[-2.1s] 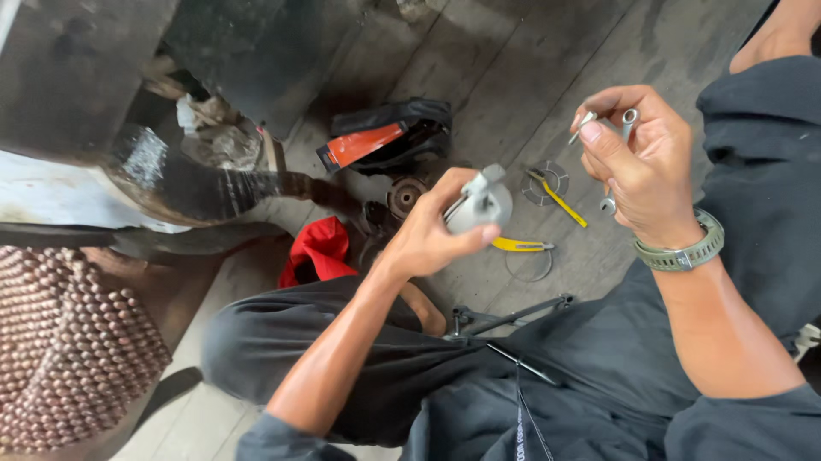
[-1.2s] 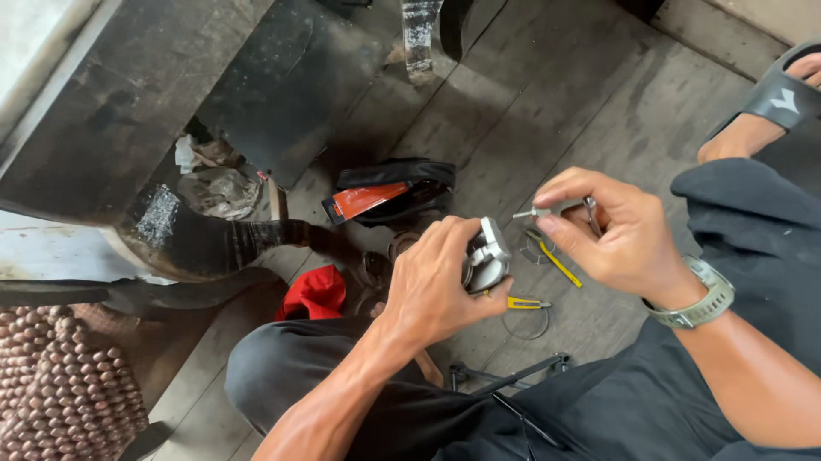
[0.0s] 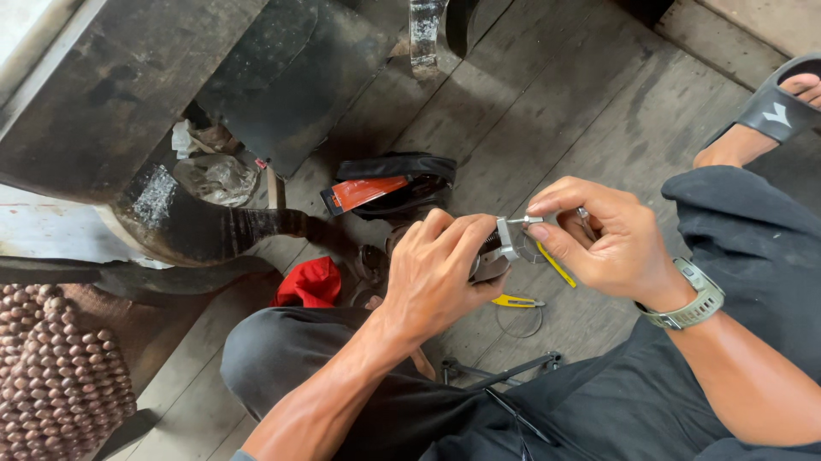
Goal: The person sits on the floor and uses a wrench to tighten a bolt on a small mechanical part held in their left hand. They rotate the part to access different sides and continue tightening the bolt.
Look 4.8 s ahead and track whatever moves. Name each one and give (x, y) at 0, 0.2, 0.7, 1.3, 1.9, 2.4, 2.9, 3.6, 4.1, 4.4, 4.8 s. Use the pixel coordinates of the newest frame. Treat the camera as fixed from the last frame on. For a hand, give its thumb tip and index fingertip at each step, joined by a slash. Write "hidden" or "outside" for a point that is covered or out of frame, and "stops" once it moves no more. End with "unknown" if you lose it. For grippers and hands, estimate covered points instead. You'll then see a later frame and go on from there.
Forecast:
small silver combination wrench: (585, 222) (583, 221) (576, 222) hidden hidden (575, 199) (588, 200) (600, 200) (557, 246) (546, 253) (566, 233)
silver hex-head bolt: (526, 220) (524, 221) (521, 225) (524, 232) (519, 233) (508, 216) (496, 205) (499, 210) (501, 218) (501, 219) (508, 225)
left hand: (491, 259)/(489, 232) (485, 259)/(486, 234) (490, 266)/(489, 235) (490, 270)/(491, 239) (491, 270)/(493, 241) (501, 277)/(479, 232) (510, 276)/(476, 225) (501, 275)/(471, 227) (490, 275)/(472, 234) (489, 275)/(473, 236) (488, 276)/(475, 243)
right hand: (535, 227)/(539, 221) (532, 229)/(536, 222) (531, 219)/(531, 226) (543, 206)/(551, 254) (527, 228)/(545, 261) (568, 200)/(565, 154) (605, 188)/(579, 174) (580, 205)/(589, 177) (547, 249)/(532, 238) (537, 252)/(522, 246) (547, 237)/(533, 221)

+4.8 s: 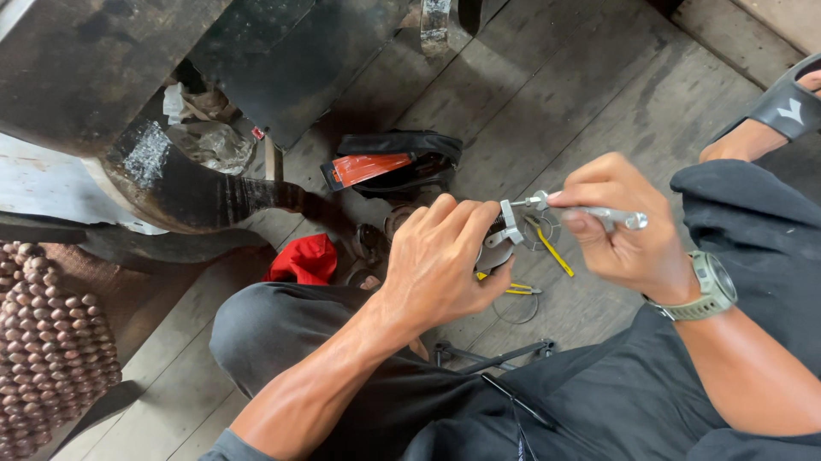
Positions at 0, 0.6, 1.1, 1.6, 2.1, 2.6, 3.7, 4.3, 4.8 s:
silver metal piston-like part with clamp: (500, 239) (505, 243) (510, 246) (518, 244) (506, 242) stops
small silver combination wrench: (590, 211) (570, 224) (581, 198) (554, 193) (609, 218) (569, 247) (579, 241) (590, 180) (618, 201)
silver hex-head bolt: (527, 201) (529, 211) (537, 221) (549, 227) (536, 214) stops
left hand: (502, 253)/(493, 218) (497, 257)/(495, 224) (501, 272)/(497, 233) (493, 263)/(510, 230) (502, 258)/(500, 222) (506, 257)/(499, 221) (502, 256)/(496, 220) (481, 253)/(501, 223) (503, 262)/(498, 224)
right hand: (570, 214)/(555, 198) (550, 227)/(540, 217) (557, 197)/(552, 223) (549, 170)/(537, 207) (587, 217)/(572, 206) (545, 251)/(545, 229) (557, 246)/(551, 225) (580, 172)/(563, 198) (598, 208)/(576, 202)

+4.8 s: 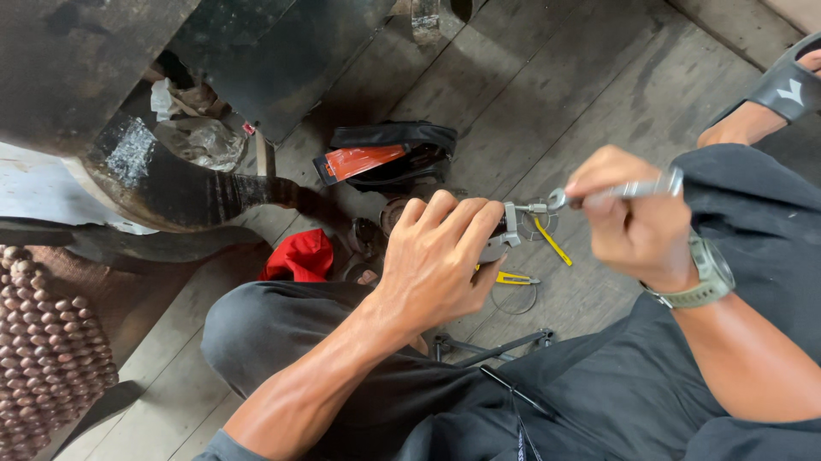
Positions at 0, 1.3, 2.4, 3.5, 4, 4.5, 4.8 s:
small silver combination wrench: (616, 191) (585, 224) (608, 151) (582, 159) (577, 236) (581, 167) (592, 157)
left hand: (499, 255)/(493, 216) (492, 245)/(495, 214) (490, 247)/(495, 217) (490, 245)/(505, 215) (494, 244)/(499, 212) (481, 246)/(503, 215) (491, 254)/(506, 219)
right hand: (595, 198)/(572, 192) (564, 230)/(552, 213) (606, 139)/(573, 169) (585, 139)/(557, 174) (555, 239)/(549, 218) (575, 153)/(555, 189) (592, 138)/(564, 169)

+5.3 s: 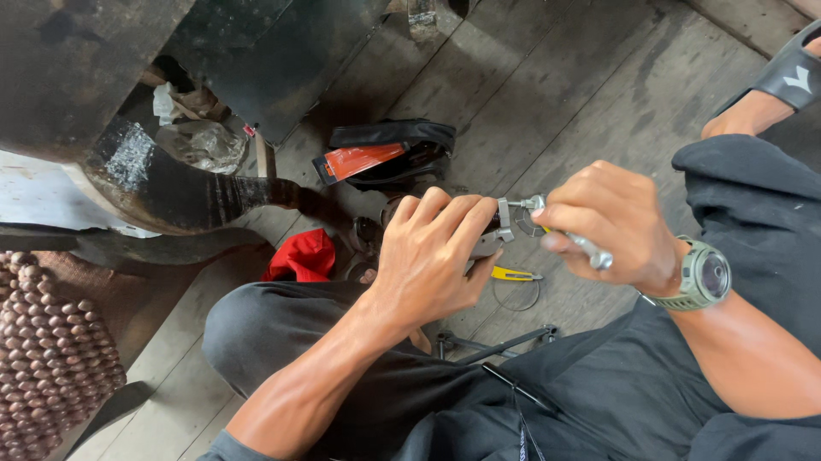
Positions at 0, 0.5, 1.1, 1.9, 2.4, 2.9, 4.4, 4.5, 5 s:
small silver combination wrench: (571, 234) (576, 208) (616, 159) (578, 207) (599, 146) (574, 229) (569, 242) (565, 243) (575, 219)
right hand: (549, 237)/(540, 217) (560, 212)/(541, 204) (606, 153)/(576, 173) (555, 210)/(539, 202) (593, 136)/(565, 165) (552, 229)/(542, 212) (548, 246)/(540, 214) (544, 250)/(538, 218) (553, 223)/(538, 204)

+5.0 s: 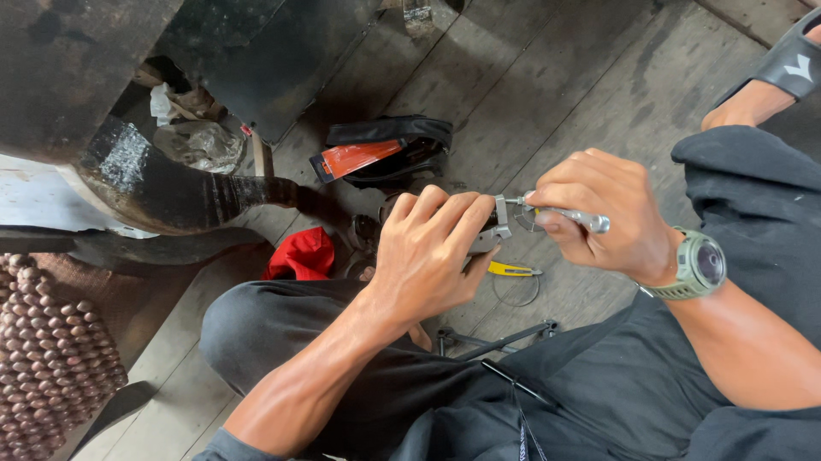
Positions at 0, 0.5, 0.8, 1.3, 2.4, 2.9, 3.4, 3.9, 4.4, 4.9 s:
silver metal piston-like part with clamp: (493, 227) (498, 226) (490, 227) (483, 232) (485, 232) (476, 230) (467, 240) (466, 243) (477, 233) (493, 235)
small silver combination wrench: (568, 214) (573, 147) (598, 211) (554, 245) (611, 162) (559, 225) (550, 230) (539, 232) (559, 230) (556, 166)
silver hex-head bolt: (518, 201) (528, 205) (519, 199) (513, 193) (515, 196) (503, 185) (500, 185) (501, 189) (505, 196) (521, 210)
left hand: (480, 240)/(485, 209) (485, 247)/(495, 209) (493, 245)/(485, 208) (503, 253)/(484, 206) (493, 253)/(484, 209) (504, 250)/(486, 197) (493, 244)/(497, 216) (483, 237)/(500, 221) (502, 256)/(481, 206) (493, 252)/(487, 220)
right hand: (546, 219)/(531, 200) (570, 132)/(548, 163) (572, 209)/(549, 202) (528, 244)/(527, 215) (609, 157)/(590, 156) (548, 235)/(542, 212) (541, 238)/(535, 220) (538, 228)/(525, 224) (546, 243)/(537, 217) (560, 137)/(544, 179)

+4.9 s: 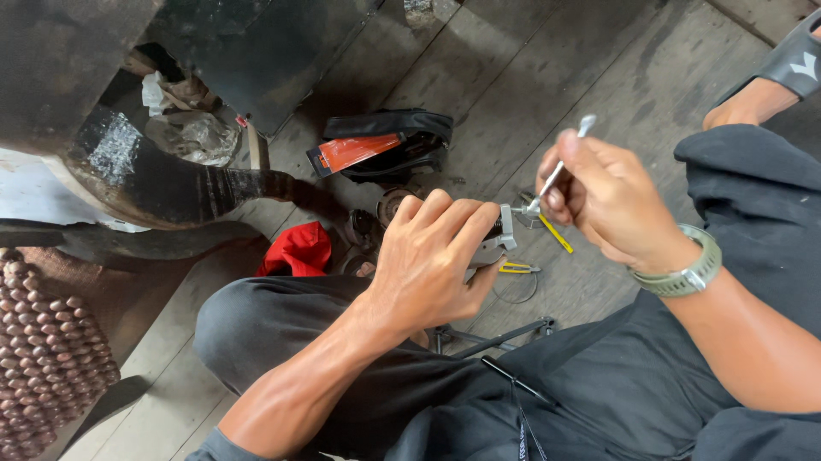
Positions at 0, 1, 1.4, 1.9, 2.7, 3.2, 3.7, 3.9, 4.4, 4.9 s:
small silver combination wrench: (561, 165) (553, 244) (579, 179) (605, 194) (553, 244) (574, 154) (585, 245) (569, 253) (566, 246) (577, 156)
right hand: (566, 135)/(548, 178) (539, 265)/(535, 228) (573, 171)/(555, 189) (593, 196)/(568, 196) (537, 259)/(531, 226) (574, 130)/(555, 172) (569, 251)/(554, 226) (549, 267)/(542, 229) (548, 253)/(539, 221) (577, 134)/(557, 175)

